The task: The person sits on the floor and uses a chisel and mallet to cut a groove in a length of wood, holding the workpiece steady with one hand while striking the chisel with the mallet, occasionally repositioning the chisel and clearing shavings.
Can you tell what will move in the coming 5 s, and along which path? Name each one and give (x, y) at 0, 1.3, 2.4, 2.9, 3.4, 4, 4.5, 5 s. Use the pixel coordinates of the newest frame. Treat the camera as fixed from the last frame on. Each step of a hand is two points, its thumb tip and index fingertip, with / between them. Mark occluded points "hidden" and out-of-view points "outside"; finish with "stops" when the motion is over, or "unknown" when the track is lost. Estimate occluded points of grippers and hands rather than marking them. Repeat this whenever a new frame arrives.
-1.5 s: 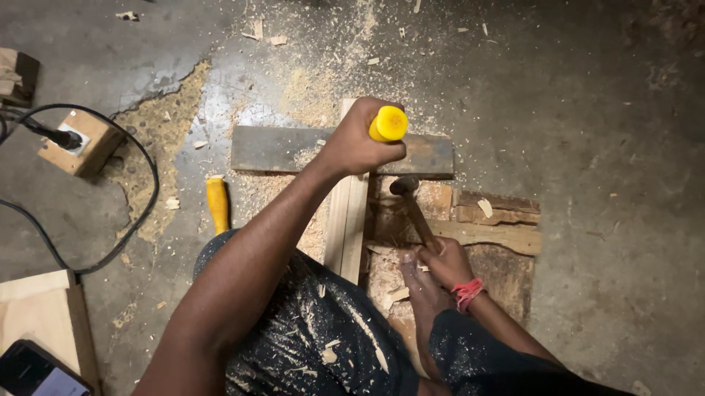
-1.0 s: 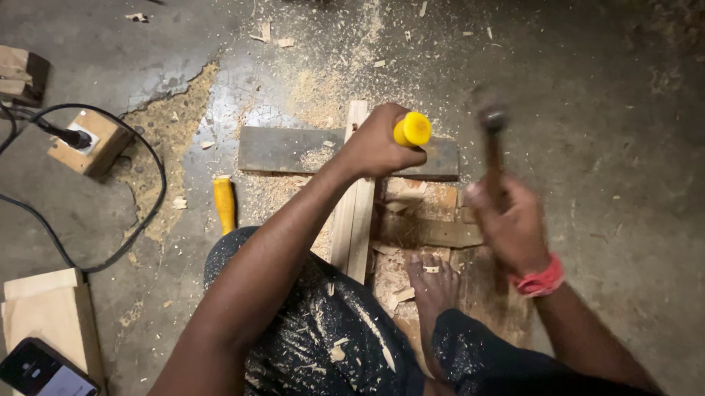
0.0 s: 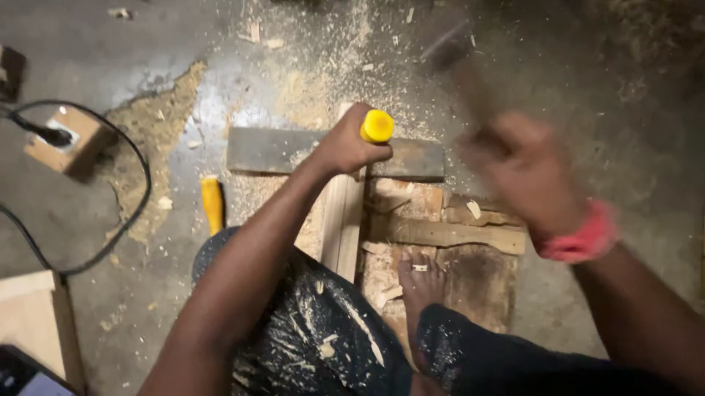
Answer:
ball-peen hammer with wooden handle: (471, 93) (418, 170) (460, 181) (422, 142) (460, 124) (413, 231) stops
narrow chisel with bright yellow handle: (373, 130) (356, 146) (385, 146) (373, 148) (356, 142) (341, 62) (357, 62) (348, 72)
left hand: (387, 149)/(382, 128) (375, 158)/(364, 153) (399, 161)/(387, 155) (392, 165)/(387, 148) (374, 158)/(362, 152) (382, 74)/(363, 41) (389, 54)/(377, 57) (369, 61)/(366, 61)
right hand: (471, 156)/(476, 152) (424, 204)/(426, 196) (462, 221)/(457, 213) (436, 187)/(437, 176) (431, 155)/(441, 165) (416, 257)/(423, 251) stops

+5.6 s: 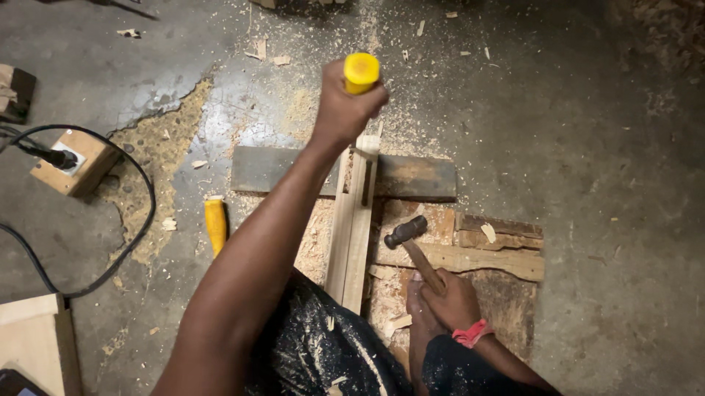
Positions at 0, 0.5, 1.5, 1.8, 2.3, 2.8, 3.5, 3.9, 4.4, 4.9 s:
ball-peen hammer with wooden handle: (420, 259) (419, 259) (411, 65) (371, 132) (474, 129) (552, 101) (415, 118) (539, 120) (541, 129) (412, 153)
narrow chisel with bright yellow handle: (358, 93) (373, 93) (347, 119) (350, 126) (352, 128) (357, 127) (358, 128) (357, 131) stops
left hand: (387, 92)/(379, 88) (402, 97)/(392, 92) (376, 129)/(370, 121) (373, 130)/(363, 121) (376, 140)/(381, 115) (381, 139)/(371, 131) (390, 131)/(377, 110) (384, 141)/(376, 131) (384, 143)/(373, 130) (378, 145)/(371, 140)
right hand: (424, 286)/(430, 282) (422, 286)/(428, 283) (426, 145)/(447, 137) (406, 158)/(422, 145) (411, 137)/(416, 117) (441, 159)/(444, 151) (429, 166)/(445, 172) (462, 151)/(469, 142) (458, 166)/(454, 157) (459, 176)/(460, 170)

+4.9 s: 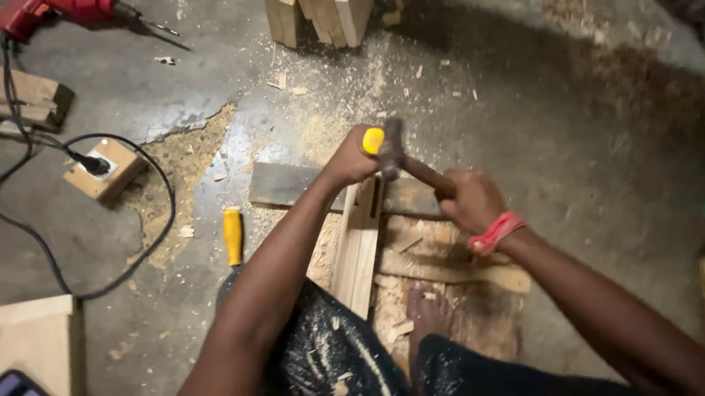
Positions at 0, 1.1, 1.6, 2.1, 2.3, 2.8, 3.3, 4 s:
ball-peen hammer with wooden handle: (419, 169) (419, 264) (416, 267) (421, 266) (428, 263) stops
narrow chisel with bright yellow handle: (371, 147) (362, 177) (362, 177) (362, 177) (362, 177) (357, 166) (360, 164) (396, 130)
right hand: (459, 190)/(460, 184) (432, 299)/(433, 304) (420, 301)/(426, 311) (421, 297)/(423, 306) (423, 294)/(423, 303) (422, 291)/(425, 303) stops

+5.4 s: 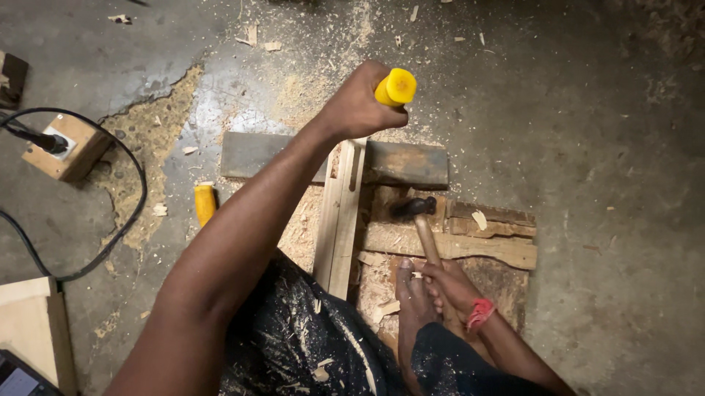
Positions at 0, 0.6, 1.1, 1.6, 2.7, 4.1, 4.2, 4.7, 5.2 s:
ball-peen hammer with wooden handle: (427, 240) (401, 114) (396, 115) (402, 125) (419, 173) (415, 246) stops
narrow chisel with bright yellow handle: (388, 97) (362, 105) (365, 112) (357, 106) (345, 150) (279, 151) stops
wide chisel with worn yellow handle: (205, 206) (205, 206) (205, 206) (205, 206) (205, 206) (185, 142) (209, 95) (327, 122) (327, 120)
left hand: (398, 116)/(392, 109) (376, 117)/(370, 111) (381, 122)/(373, 110) (379, 125)/(370, 118) (370, 148)/(357, 140) (208, 127)/(205, 122) (236, 99)/(230, 83) (352, 126)/(345, 122) (350, 123)/(345, 121)
right hand: (422, 264)/(426, 278) (437, 136)/(447, 149) (421, 140)/(427, 144) (427, 146)/(428, 141) (428, 211)/(437, 209) (419, 278)/(423, 271) (419, 278)/(423, 273) (419, 280)/(423, 278) (420, 279)/(427, 280)

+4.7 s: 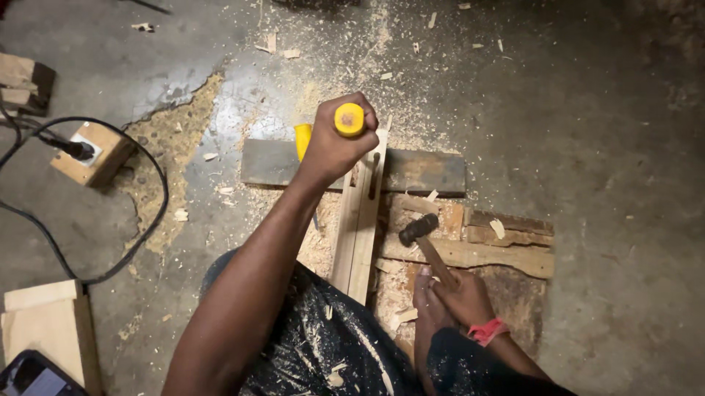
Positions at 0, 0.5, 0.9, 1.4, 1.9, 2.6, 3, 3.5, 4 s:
ball-peen hammer with wooden handle: (431, 254) (432, 255) (432, 254) (432, 254) (441, 231) (485, 93) (403, 130) (453, 61) (447, 58)
wide chisel with worn yellow handle: (350, 132) (351, 130) (348, 125) (358, 125) (366, 129) (357, 126) (361, 129) (354, 121) (362, 122)
left hand: (374, 135)/(368, 131) (372, 132)/(368, 130) (372, 125)/(366, 123) (385, 127)/(377, 126) (390, 135)/(382, 131) (385, 131)/(377, 129) (385, 136)/(390, 123) (386, 133)/(379, 126) (392, 136)/(383, 124)
right hand: (434, 285)/(438, 283) (435, 284)/(442, 285) (436, 285)/(441, 285) (436, 285)/(441, 285) (446, 270)/(446, 265) (488, 162)/(508, 99) (438, 173)/(422, 116) (467, 135)/(460, 41) (475, 137)/(473, 54)

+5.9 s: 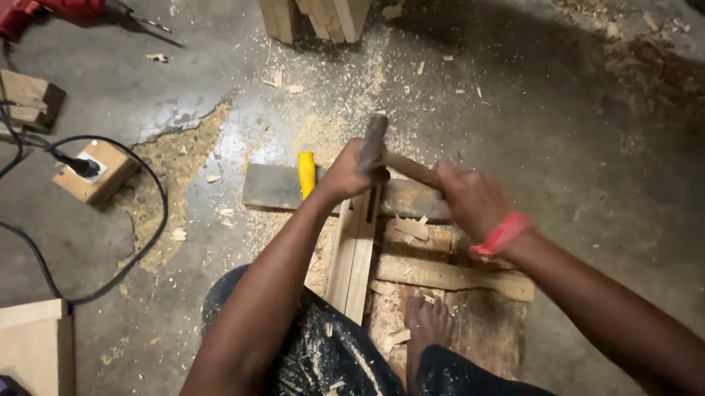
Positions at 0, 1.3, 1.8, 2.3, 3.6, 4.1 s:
ball-peen hammer with wooden handle: (405, 165) (417, 288) (414, 291) (413, 287) (417, 280) (416, 281)
wide chisel with worn yellow handle: (369, 165) (365, 167) (358, 192) (362, 155) (365, 149) (367, 158)
left hand: (387, 174)/(378, 169) (382, 178)/(372, 180) (380, 180)/(372, 181) (377, 165)/(368, 168) (385, 153)/(379, 156) (387, 166)/(380, 170)
right hand: (445, 171)/(444, 165) (424, 317)/(422, 302) (421, 318)/(418, 302) (425, 321)/(421, 308) (429, 314)/(428, 308) (427, 315)/(426, 306)

